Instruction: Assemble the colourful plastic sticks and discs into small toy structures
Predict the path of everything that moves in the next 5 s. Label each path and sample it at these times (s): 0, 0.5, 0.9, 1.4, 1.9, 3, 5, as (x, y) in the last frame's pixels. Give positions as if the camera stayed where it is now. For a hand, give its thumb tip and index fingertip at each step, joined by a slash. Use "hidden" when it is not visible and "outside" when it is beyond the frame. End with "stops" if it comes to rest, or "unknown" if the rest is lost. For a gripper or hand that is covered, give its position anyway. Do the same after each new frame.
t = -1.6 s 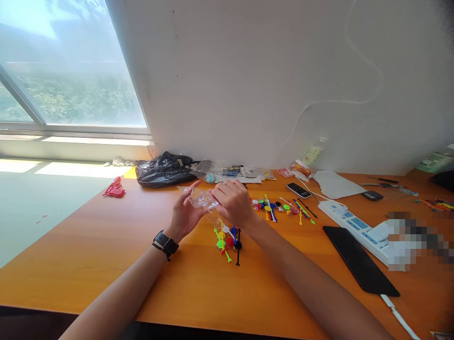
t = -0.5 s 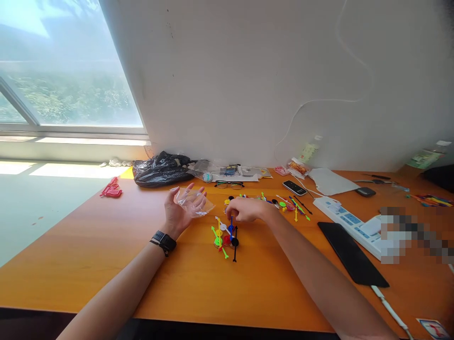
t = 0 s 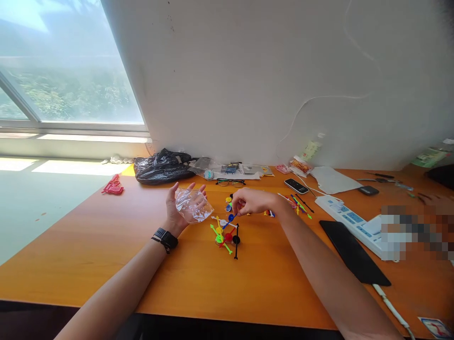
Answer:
clear plastic bag: (193, 205) (193, 200) (189, 200) (187, 202) (187, 201) (215, 200) (212, 206)
blue stick with disc: (231, 218) (213, 190) (193, 205) (194, 196) hidden (212, 211) hidden
left hand: (182, 184)/(194, 184) (181, 184)/(191, 185) (182, 185)/(193, 186) (181, 185)/(193, 186) (185, 185)/(198, 186) (225, 216)/(221, 187) unknown
right hand: (238, 216)/(235, 216) (224, 188)/(222, 191) (205, 207)/(204, 213) (202, 203)/(200, 209) (197, 210)/(192, 212) (219, 187)/(216, 197) (211, 198)/(210, 205)

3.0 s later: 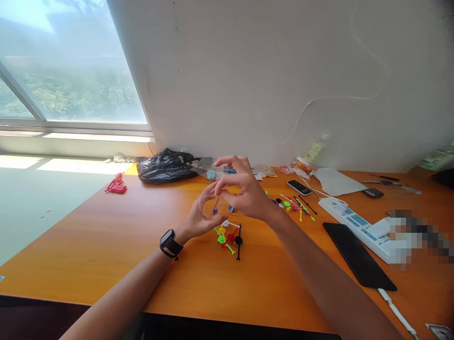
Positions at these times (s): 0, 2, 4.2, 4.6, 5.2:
clear plastic bag: (219, 200) (215, 207) hidden (213, 191) (202, 181)
blue stick with disc: (215, 212) hidden hidden (204, 204) (200, 199)
white stick with disc: (226, 224) (226, 224) (222, 199) (212, 203) (198, 195)
right hand: (223, 187)/(219, 197) (215, 199)/(214, 205) (228, 191)/(222, 196) (229, 180)/(225, 183) (220, 229)/(215, 227)

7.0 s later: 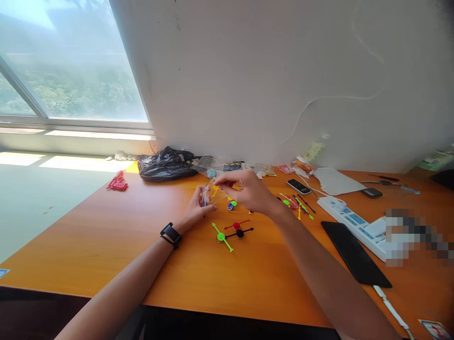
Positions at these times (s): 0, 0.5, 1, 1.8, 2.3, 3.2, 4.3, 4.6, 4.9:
clear plastic bag: (212, 193) (216, 192) (207, 190) (201, 184) (199, 177) (215, 205) (217, 200) (212, 188) (213, 185)
blue stick with disc: (204, 199) (206, 200) (204, 202) (212, 200) (209, 197) (206, 222) (209, 209) (204, 198) (202, 193)
white stick with disc: (207, 196) (209, 196) hidden hidden hidden (208, 206) (209, 206) (206, 192) (207, 188)
yellow stick with disc: (215, 189) (221, 187) (214, 194) (209, 200) (208, 191) (215, 213) (216, 207) (212, 194) (212, 192)
left hand: (217, 206)/(211, 192) (219, 207)/(211, 194) (216, 201)/(211, 192) (206, 186)/(216, 198) (211, 190)/(209, 187) (215, 215)/(221, 212) (217, 216)/(216, 204) (213, 201)/(211, 191) (215, 204)/(212, 189)
right hand: (223, 185)/(213, 188) (231, 184)/(221, 188) (222, 191)/(216, 184) (205, 209)/(206, 184) (212, 191)/(214, 193) (236, 203)/(231, 198) (231, 203)/(235, 201) (230, 193)/(232, 194) (231, 191)/(232, 191)

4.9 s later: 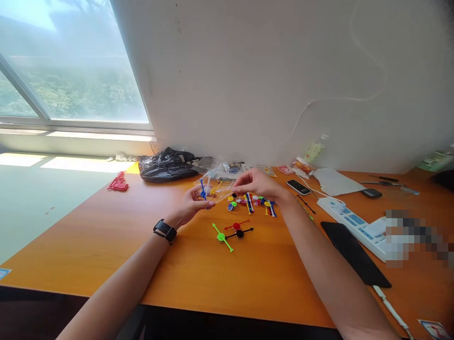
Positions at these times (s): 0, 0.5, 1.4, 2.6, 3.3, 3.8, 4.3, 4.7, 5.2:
clear plastic bag: (214, 186) (211, 206) (197, 179) (223, 208) (225, 214) (226, 212) (226, 213) (227, 213) (220, 201)
blue stick with disc: (203, 194) (202, 221) (202, 197) (211, 228) (215, 230) (216, 232) (217, 232) (217, 232) (215, 222)
white stick with disc: (208, 189) (203, 212) hidden (211, 216) (215, 219) (216, 219) (216, 219) (216, 219) (212, 211)
yellow stick with disc: (213, 193) (211, 214) (202, 192) (220, 217) (223, 224) (225, 223) (225, 223) (224, 223) (220, 215)
green stick with disc: (221, 237) (221, 237) (215, 225) (234, 185) (228, 212) (230, 208) (234, 213) (229, 218) (222, 207)
left hand: (216, 204)/(213, 190) (198, 210)/(213, 203) (206, 192)/(202, 185) (220, 221)/(221, 215) (222, 233)/(228, 220) (223, 233)/(232, 217) (223, 232)/(230, 215) (225, 229)/(231, 218) (222, 216)/(221, 214)
right hand: (231, 191)/(233, 192) (226, 200)/(226, 196) (230, 245)/(225, 245) (244, 182)/(245, 187) (238, 202)/(242, 206) (238, 197)/(237, 200) (240, 204)/(235, 207) (234, 202)/(234, 206) (233, 182)/(231, 182)

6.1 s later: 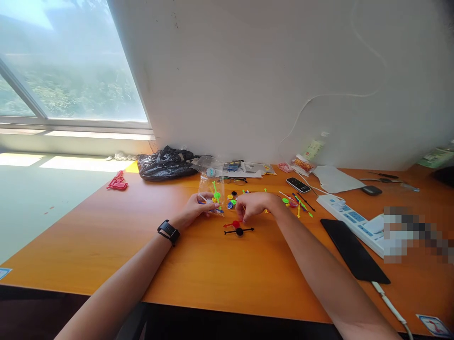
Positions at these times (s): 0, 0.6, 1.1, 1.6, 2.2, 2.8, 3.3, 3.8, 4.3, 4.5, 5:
clear plastic bag: (211, 192) (219, 197) (225, 206) (224, 207) (227, 212) (224, 215) (225, 211) (214, 193) (213, 190) (212, 190) (223, 200)
blue stick with disc: (216, 211) (217, 214) (216, 223) (216, 223) (215, 225) (214, 226) (215, 225) (210, 209) (210, 207) (209, 206) (214, 216)
white stick with disc: (209, 202) (212, 207) (215, 213) (215, 212) hidden hidden hidden hidden hidden hidden hidden
yellow stick with disc: (215, 201) (221, 208) (224, 216) (224, 215) (223, 221) (221, 223) (222, 222) hidden hidden hidden (222, 211)
green stick with disc: (217, 195) (223, 200) (228, 212) (227, 212) (228, 216) (228, 220) (227, 217) (219, 197) (218, 195) (217, 195) (225, 208)
red stick with disc: (236, 224) (239, 167) (234, 174) (230, 191) (223, 203) (222, 213) (224, 208) (215, 196) (213, 194) (213, 194) (220, 205)
black stick with disc: (240, 231) (240, 231) (240, 231) (240, 231) (240, 231) (240, 231) (240, 231) (240, 231) (232, 238) (231, 237) (240, 174)
left hand: (221, 205)/(219, 202) (221, 204)/(223, 201) (226, 217)/(230, 208) (226, 215)/(228, 206) (226, 215)/(225, 219) (224, 210)/(222, 222) (226, 215)/(229, 217) (219, 195)/(217, 197) (215, 190)/(214, 201) (208, 187)/(215, 198) (211, 193)/(222, 205)
right hand: (246, 224)/(244, 220) (247, 167)/(248, 170) (245, 171)/(241, 176) (240, 186)/(236, 191) (230, 191)/(226, 194) (231, 201)/(226, 204) (230, 191)/(226, 190) (241, 230)/(237, 229) (239, 244)/(233, 240) (235, 241)/(232, 238) (245, 160)/(244, 158)

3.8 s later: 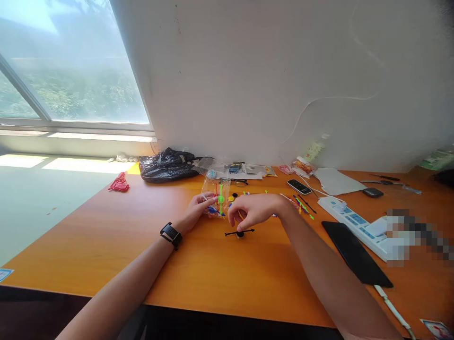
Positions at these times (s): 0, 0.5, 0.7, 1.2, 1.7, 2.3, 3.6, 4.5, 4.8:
clear plastic bag: (216, 195) (214, 191) (214, 191) (224, 202) (226, 205) (225, 207) (227, 208) (233, 232) (234, 231)
blue stick with disc: (211, 211) (211, 209) (211, 207) (215, 218) (217, 221) (218, 221) (224, 220) (232, 243) (233, 245)
yellow stick with disc: hidden hidden hidden (223, 213) (224, 214) (225, 217) hidden (237, 234) (239, 234)
green stick with disc: (221, 199) (219, 197) (219, 197) (227, 210) (228, 213) (229, 216) (231, 207) (240, 235) (242, 236)
red stick with disc: (216, 198) (215, 196) (214, 196) (222, 207) (223, 207) (225, 209) (225, 201) (233, 228) (234, 227)
black stick with disc: (240, 233) (233, 240) (232, 239) (241, 176) (236, 191) (233, 208) (230, 208) (238, 225) (239, 226)
left hand: (220, 197)/(218, 199) (217, 192)/(216, 202) (209, 189)/(216, 200) (212, 195)/(223, 207) (226, 209)/(227, 215) (227, 209)/(232, 212) (225, 211)/(228, 208) (236, 213)/(237, 211) (235, 211)/(238, 216)
right hand: (243, 232)/(238, 231) (240, 246)/(234, 242) (236, 243)/(234, 240) (246, 162)/(246, 160) (236, 181)/(236, 182) (234, 197)/(232, 200) (240, 198)/(238, 200) (239, 214)/(239, 216) (241, 212)/(241, 214)

